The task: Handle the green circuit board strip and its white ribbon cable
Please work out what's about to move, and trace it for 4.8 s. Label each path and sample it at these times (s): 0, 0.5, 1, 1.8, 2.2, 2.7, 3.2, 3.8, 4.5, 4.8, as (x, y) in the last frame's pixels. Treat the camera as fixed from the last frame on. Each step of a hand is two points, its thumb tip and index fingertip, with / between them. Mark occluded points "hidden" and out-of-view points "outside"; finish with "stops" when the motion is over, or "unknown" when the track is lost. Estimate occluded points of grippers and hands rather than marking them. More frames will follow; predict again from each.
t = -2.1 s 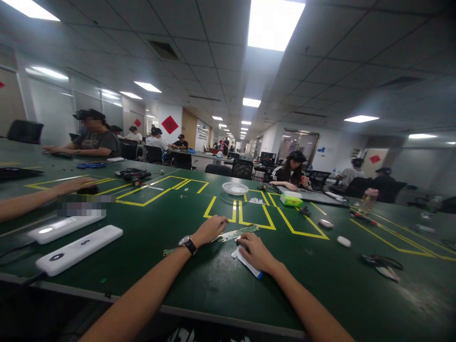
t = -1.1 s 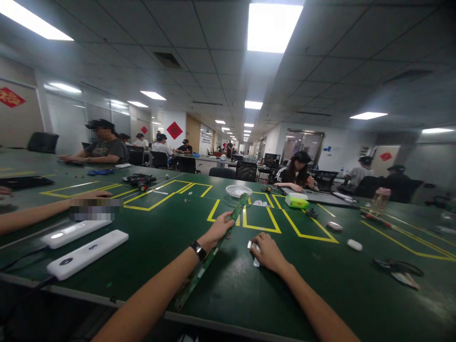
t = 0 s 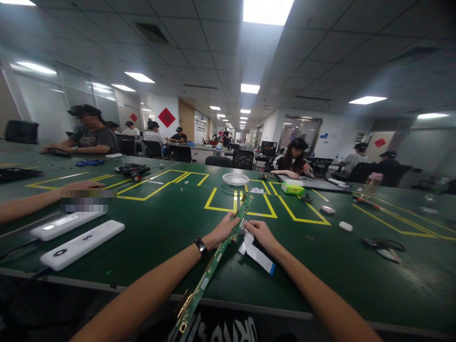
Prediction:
green circuit board strip: (222, 249) (225, 254) (221, 250) (216, 238) stops
white ribbon cable: (256, 254) (262, 255) (251, 256) (235, 240) stops
left hand: (241, 218)/(240, 218) (244, 224)/(245, 223) (245, 225)/(246, 224) (226, 209)/(228, 208) (225, 210)/(228, 207) (219, 208)/(222, 207) (222, 210)/(225, 210) (225, 217)/(227, 216) stops
right hand: (244, 223)/(245, 232) (243, 226)/(245, 236) (243, 225)/(245, 235) (258, 227)/(255, 228) (266, 223)/(265, 221) (261, 224)/(259, 221) (244, 236)/(238, 229) (249, 233)/(243, 226) (243, 238)/(237, 230) (251, 230)/(246, 224)

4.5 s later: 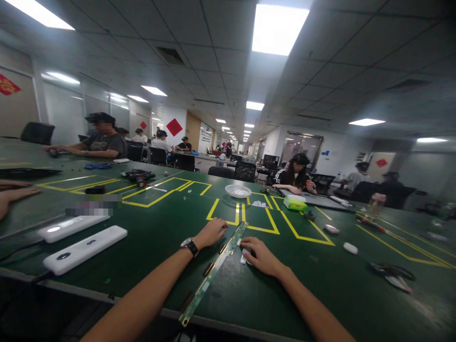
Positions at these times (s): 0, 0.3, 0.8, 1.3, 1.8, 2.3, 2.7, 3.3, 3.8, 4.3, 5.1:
green circuit board strip: (222, 256) (222, 256) (222, 256) (222, 256) (222, 256) (224, 255) (231, 256) (246, 258) (238, 255) (238, 259) (235, 261)
white ribbon cable: (244, 257) (244, 257) (244, 257) (244, 257) (244, 257) (254, 251) (257, 253) (260, 259) (261, 262) (266, 267) (260, 269)
left hand: (225, 230)/(228, 230) (225, 230)/(228, 230) (225, 230)/(227, 230) (225, 230)/(227, 230) (229, 235)/(232, 232) (231, 247)/(236, 231) (231, 247)/(239, 240) (242, 243)/(237, 231) (240, 239)/(239, 238) (244, 231)/(243, 237) (244, 231)/(245, 232)
right hand: (245, 254)/(239, 245) (253, 245)/(248, 239) (248, 248)/(242, 241) (243, 256)/(236, 246) (250, 250)/(244, 243) (249, 255)/(244, 237) (246, 251)/(245, 243) (245, 252)/(245, 244) (243, 249)/(246, 246) (248, 238)/(249, 247) (248, 238)/(250, 248)

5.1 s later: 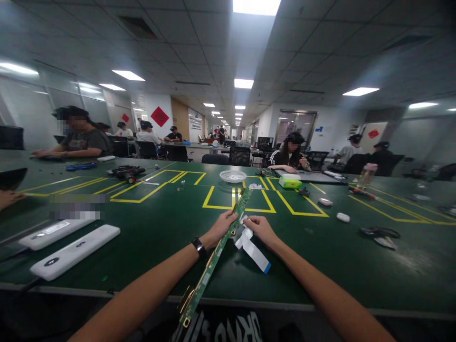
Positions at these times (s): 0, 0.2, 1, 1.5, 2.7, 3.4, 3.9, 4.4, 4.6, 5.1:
green circuit board strip: (220, 247) (220, 248) (223, 247) (223, 247) (224, 252) (223, 231) stops
white ribbon cable: (252, 250) (253, 248) (252, 249) (255, 248) (258, 249) (252, 239) stops
left hand: (240, 214)/(242, 214) (240, 214)/(241, 214) (240, 215)/(241, 217) (241, 216)/(241, 218) (243, 222)/(244, 226) (220, 209)/(219, 207) (210, 203)/(211, 202) (214, 203)/(217, 207) (217, 204)/(221, 207) (228, 221)/(233, 217)
right hand: (244, 220)/(247, 228) (245, 218)/(248, 228) (245, 219)/(251, 229) (245, 218)/(251, 228) (243, 221)/(246, 231) (249, 228)/(246, 230) (253, 223)/(249, 222) (256, 222)/(250, 219) (253, 226)/(246, 224) (251, 225)/(244, 224)

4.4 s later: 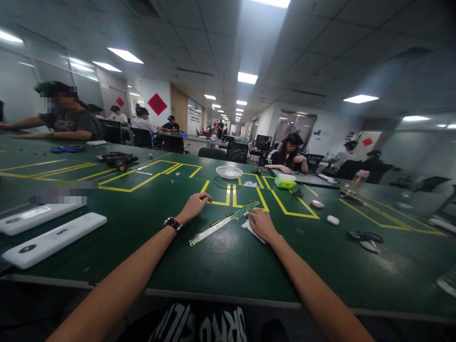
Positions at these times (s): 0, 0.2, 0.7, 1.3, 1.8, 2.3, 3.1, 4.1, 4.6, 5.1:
green circuit board strip: (225, 221) (225, 221) (225, 221) (225, 221) (206, 247) (208, 236) (208, 246) (209, 245) (209, 247) (208, 250)
white ribbon cable: (252, 230) (252, 230) (252, 230) (252, 230) (246, 245) (252, 249) (239, 254) (239, 252) (246, 250) (250, 253)
left hand: (209, 197)/(212, 202) (213, 199)/(216, 203) (223, 217)/(228, 213) (230, 228)/(230, 221) (230, 228)/(237, 212) (225, 215)/(225, 203) (234, 212)/(234, 211) (235, 214)/(236, 211) (236, 216)/(238, 212) (237, 219)/(240, 217)
right hand: (250, 220)/(244, 217) (247, 223)/(240, 221) (245, 222)/(238, 221) (241, 227)/(236, 219) (237, 228)/(234, 222) (238, 226)/(240, 225) (233, 224)/(234, 230) stops

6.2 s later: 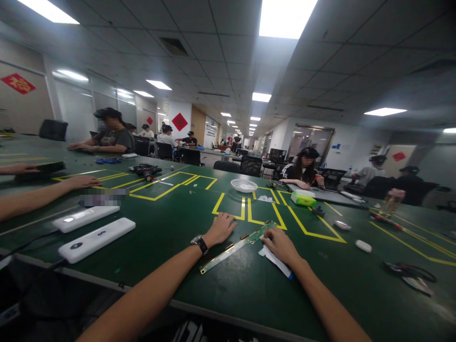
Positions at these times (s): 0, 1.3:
left hand: (237, 223)/(237, 222) (242, 226)/(244, 229)
right hand: (265, 239)/(265, 238) (259, 239)/(254, 241)

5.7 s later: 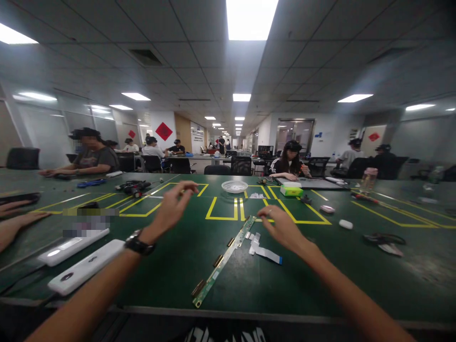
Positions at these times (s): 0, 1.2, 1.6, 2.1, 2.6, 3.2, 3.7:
green circuit board strip: (229, 253) (229, 253) (226, 252) (226, 242) (223, 254) (226, 254) (227, 253)
white ribbon cable: (264, 252) (264, 252) (257, 247) (260, 254) (250, 256) (252, 254) (256, 255)
right hand: (265, 222)/(260, 220) (249, 233)/(244, 234) (249, 237)/(251, 231) (244, 235)/(247, 236) (240, 234)/(244, 241) stops

